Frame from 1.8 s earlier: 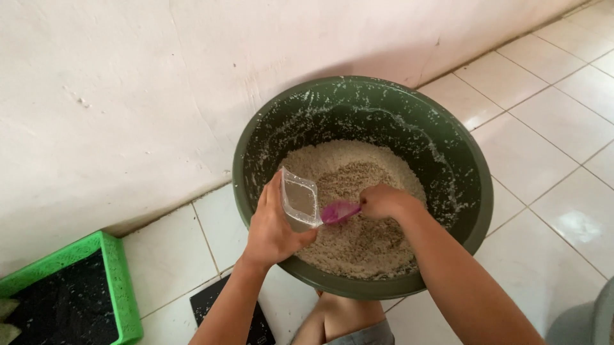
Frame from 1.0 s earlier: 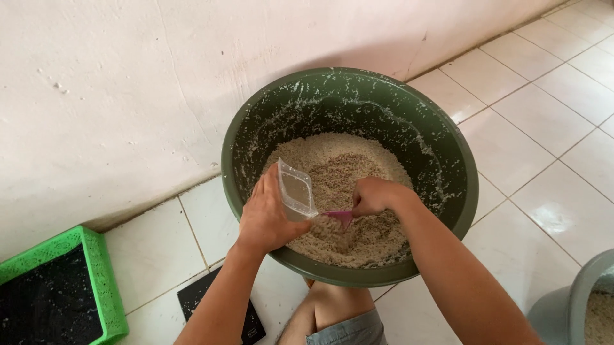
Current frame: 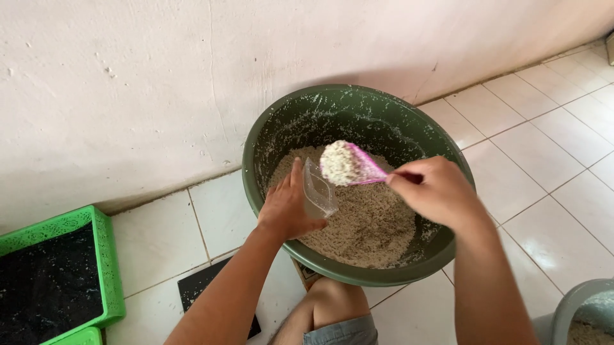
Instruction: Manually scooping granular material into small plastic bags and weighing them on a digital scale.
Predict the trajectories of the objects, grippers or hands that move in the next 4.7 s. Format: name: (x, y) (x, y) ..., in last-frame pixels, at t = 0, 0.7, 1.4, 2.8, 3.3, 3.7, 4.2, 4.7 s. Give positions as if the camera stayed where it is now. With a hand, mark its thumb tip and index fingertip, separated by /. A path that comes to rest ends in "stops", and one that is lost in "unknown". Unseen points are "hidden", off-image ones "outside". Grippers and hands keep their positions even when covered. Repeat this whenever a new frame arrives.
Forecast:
pink plastic scoop: (361, 168) (372, 158) (340, 218) (332, 174) (359, 212) (361, 222) (379, 213) (384, 179)
left hand: (325, 223)/(296, 160) (322, 219)/(290, 152) (336, 215)/(296, 166) (326, 214)/(287, 155) stops
right hand: (393, 182)/(392, 185) (406, 176)/(403, 178) (352, 211)/(350, 221) (366, 184)/(368, 195) (380, 209)/(385, 213) (370, 217)/(389, 226) (395, 216)/(418, 225) (418, 194)/(409, 193)

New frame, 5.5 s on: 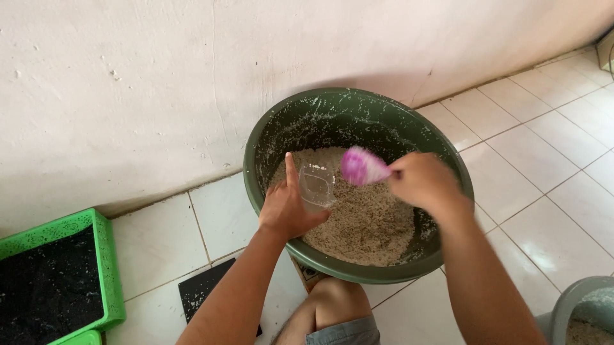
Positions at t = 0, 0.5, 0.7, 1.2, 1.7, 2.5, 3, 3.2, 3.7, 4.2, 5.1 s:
pink plastic scoop: (367, 168) (344, 222) (359, 198) (353, 168) (352, 161) (355, 217) (356, 164) (338, 175) (360, 227) (375, 202) (373, 188)
right hand: (395, 180)/(391, 187) (357, 218)/(366, 229) (380, 202)/(379, 207) (385, 186)/(376, 180) (387, 176)/(388, 193) (373, 215)/(385, 225) (387, 184)/(377, 178) (368, 190)/(367, 195) (383, 223)/(387, 229) (399, 211)/(394, 211) (402, 195)/(404, 211)

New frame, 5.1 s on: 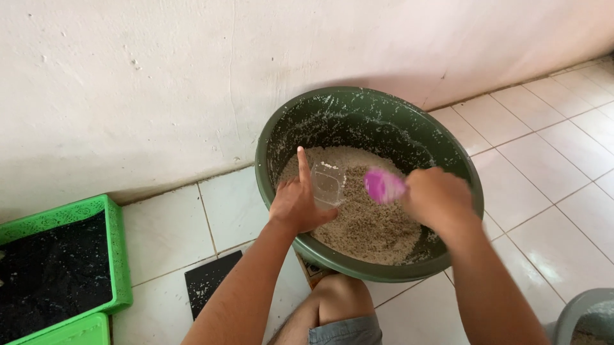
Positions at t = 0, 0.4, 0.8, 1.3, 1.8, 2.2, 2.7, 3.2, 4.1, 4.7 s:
pink plastic scoop: (386, 187) (364, 239) (382, 188) (350, 170) (358, 198) (358, 223) (376, 170) (379, 192) (366, 239) (366, 239)
clear plastic zip bag: (327, 185) (327, 184) (326, 185) (327, 186) (325, 187) (327, 188) (326, 192) (327, 192) (347, 194) (328, 207)
left hand: (333, 212)/(298, 150) (335, 210)/(299, 150) (333, 210)/(299, 151) (333, 210)/(298, 150) (331, 212)/(299, 153) (331, 214)/(300, 154) (330, 216)/(298, 154) (331, 217)/(298, 154) (314, 191)/(307, 155) (300, 190)/(298, 183)
right hand: (414, 195)/(416, 211) (372, 234)/(390, 240) (410, 198)/(406, 201) (380, 184)/(381, 190) (380, 197)/(386, 209) (371, 220)/(387, 227) (409, 197)/(398, 187) (400, 209)/(402, 222) (371, 180)/(364, 180) (356, 186)/(350, 184)

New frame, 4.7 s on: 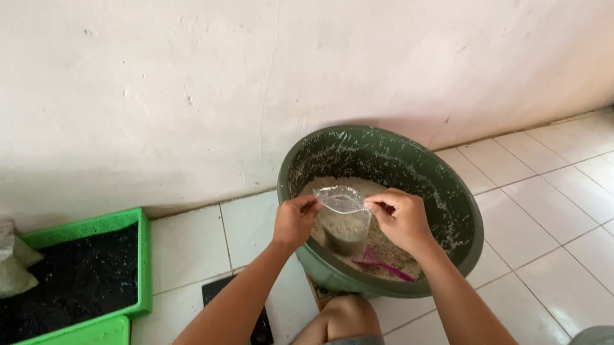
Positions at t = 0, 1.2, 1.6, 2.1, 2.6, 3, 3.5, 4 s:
clear plastic zip bag: (344, 220) (359, 233) (354, 231) (357, 229) (352, 229) (357, 225) (299, 179) (236, 291)
left hand: (321, 206)/(319, 201) (339, 215)/(344, 214) (338, 214)/(342, 213) (337, 213)/(342, 211) (338, 216)/(341, 213) (335, 212)/(338, 209) (268, 169)/(272, 163) (206, 304)/(208, 298)
right hand: (370, 202)/(364, 200) (368, 214)/(361, 210) (377, 225)/(376, 230) (383, 224)/(383, 204) (379, 224)/(366, 216) (395, 236)/(393, 218) (332, 171)/(343, 175) (259, 280)/(253, 278)

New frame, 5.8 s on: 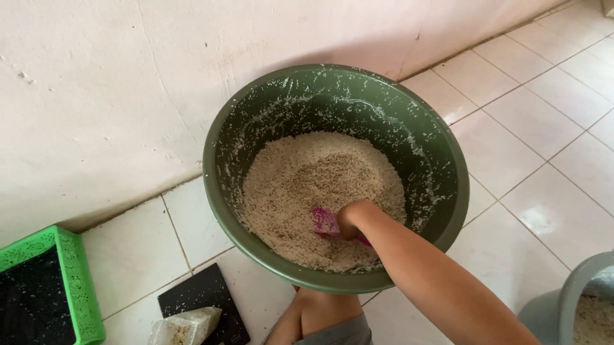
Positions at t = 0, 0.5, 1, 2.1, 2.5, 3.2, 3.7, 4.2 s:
pink plastic scoop: (332, 224) (305, 202) (315, 202) (184, 322) (164, 337) (224, 220) (314, 211) (318, 196)
clear plastic zip bag: (187, 328) (187, 328) (187, 328) (172, 342) outside (190, 330) stops
right hand: (351, 240)/(359, 232) (322, 201)/(327, 213) (331, 201)/(334, 206) (222, 316)/(230, 323) (198, 326)/(201, 318) (273, 227)/(270, 216) (333, 211)/(335, 216) (336, 201)/(339, 206)

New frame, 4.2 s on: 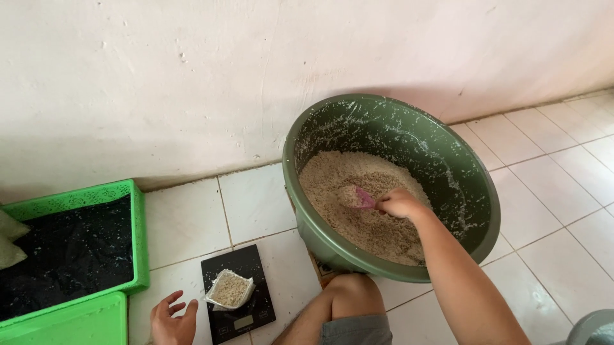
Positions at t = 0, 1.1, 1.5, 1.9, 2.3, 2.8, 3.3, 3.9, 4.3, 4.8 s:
pink plastic scoop: (363, 198) (297, 227) (242, 271) (234, 275) (325, 170) (347, 190) (356, 195) (376, 176) (343, 185) (247, 268)
left hand: (194, 305)/(183, 297) (207, 301)/(206, 297) (205, 300)/(206, 296) (205, 300)/(205, 296) (203, 306)/(210, 293) (199, 309)/(195, 298) (202, 308)/(197, 299) (209, 307)/(208, 300) (214, 301)/(214, 297) (213, 299)/(213, 296)
right hand: (376, 207)/(377, 213) (328, 249)/(326, 252) (269, 285)/(266, 273) (264, 278)/(259, 268) (352, 194)/(352, 174) (366, 197)/(366, 204) (370, 200)/(368, 202) (395, 190)/(393, 187) (374, 206)/(367, 198) (271, 280)/(264, 265)

